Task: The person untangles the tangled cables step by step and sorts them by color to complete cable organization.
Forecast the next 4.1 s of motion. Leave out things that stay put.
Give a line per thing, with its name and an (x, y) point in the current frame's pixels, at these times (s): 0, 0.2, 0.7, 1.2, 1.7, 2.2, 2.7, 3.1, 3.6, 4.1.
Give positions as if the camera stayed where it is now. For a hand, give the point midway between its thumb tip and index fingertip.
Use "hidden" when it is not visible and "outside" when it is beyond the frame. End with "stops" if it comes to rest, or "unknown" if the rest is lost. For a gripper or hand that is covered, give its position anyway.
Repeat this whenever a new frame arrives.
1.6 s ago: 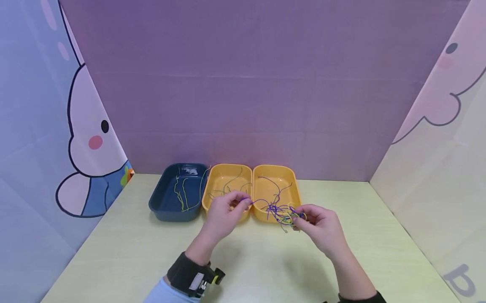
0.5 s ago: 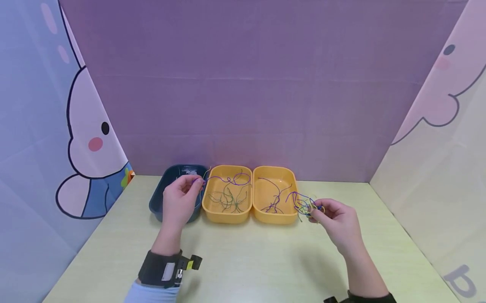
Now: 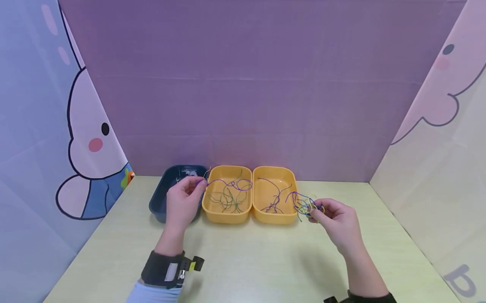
thin purple cable: (235, 184) (237, 185) (250, 188) (266, 188) (267, 188) (274, 198) (274, 200) (270, 204) stops
left hand: (206, 179) (208, 179) (223, 180) (241, 179) (254, 179) (266, 186) (269, 189) (268, 177) (254, 172) (233, 180)

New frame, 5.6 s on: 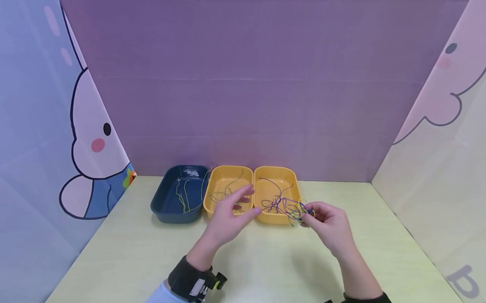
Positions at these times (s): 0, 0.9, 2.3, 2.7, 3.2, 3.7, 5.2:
tangled bundle of colored cables: (298, 212) (288, 216) (289, 217) (298, 214) (305, 212) (310, 210) (313, 209)
thin purple cable: hidden (277, 207) (275, 208) (272, 201) (264, 189) (255, 190) (231, 174)
left hand: (255, 195) (269, 209) (256, 204) (240, 195) (223, 186) (207, 179) (196, 175)
right hand: (296, 210) (288, 214) (288, 214) (297, 210) (301, 208) (304, 206) (308, 206)

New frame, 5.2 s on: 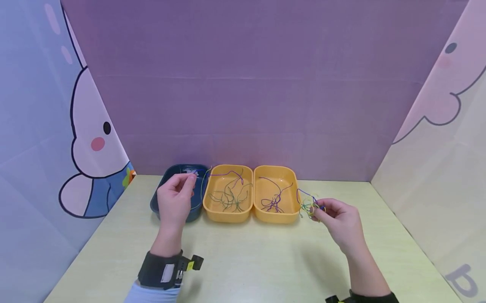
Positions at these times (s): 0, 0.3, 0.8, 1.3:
thin purple cable: (230, 173) (232, 173) (249, 172) (272, 184)
left hand: (195, 173) (200, 174) (227, 169) (253, 175)

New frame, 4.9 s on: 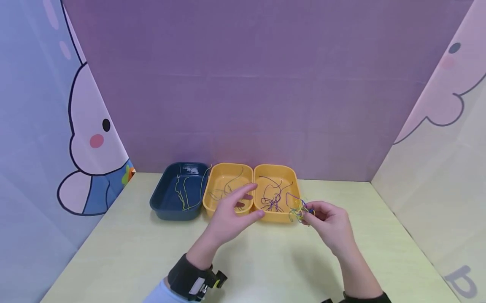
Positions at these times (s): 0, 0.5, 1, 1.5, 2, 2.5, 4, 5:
tangled bundle of colored cables: (300, 212) (290, 215) (288, 216) (292, 214) (300, 210) (304, 208) (311, 203) (309, 204)
thin yellow cable: hidden hidden (284, 216) (283, 211) (277, 208) (268, 197) (216, 166) (188, 158)
left hand: (258, 195) (273, 208) (274, 211) (264, 204) (248, 197) (228, 186) (196, 172) (176, 160)
right hand: (297, 209) (288, 212) (286, 214) (290, 210) (295, 208) (300, 206) (308, 204) (307, 204)

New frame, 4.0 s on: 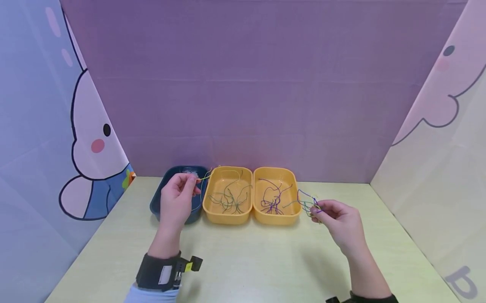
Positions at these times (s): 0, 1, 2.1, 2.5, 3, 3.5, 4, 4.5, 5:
tangled bundle of colored cables: (310, 205) (308, 206) (307, 207) (307, 205) (307, 206) (307, 205) (307, 205) (303, 207) (296, 210)
thin yellow cable: (215, 170) (188, 161) (180, 184) (180, 189) stops
left hand: (196, 175) (176, 164) (176, 186) (176, 188) (184, 173) (200, 166) (205, 175) (237, 187) (266, 202)
right hand: (307, 206) (306, 206) (305, 207) (305, 207) (305, 207) (304, 206) (304, 206) (301, 208) (295, 210)

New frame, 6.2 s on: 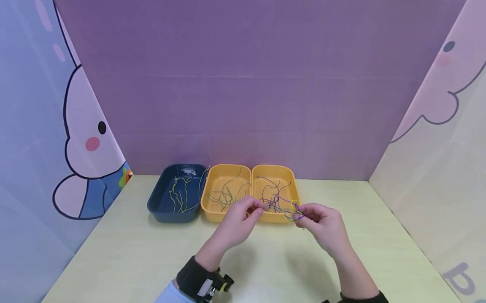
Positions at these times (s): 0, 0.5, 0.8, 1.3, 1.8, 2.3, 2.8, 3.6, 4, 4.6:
tangled bundle of colored cables: (291, 211) (297, 208) (300, 206) (304, 204) stops
thin green cable: (281, 211) (272, 203) (262, 197) (231, 187) (227, 185) (229, 185) (231, 183) (235, 191) (236, 195) (235, 198)
left hand: (261, 206) (245, 196) (232, 190) (211, 181) (206, 180) (210, 182) (213, 180) (224, 186) (226, 189) (233, 173)
right hand: (290, 212) (296, 208) (297, 207) (301, 205) stops

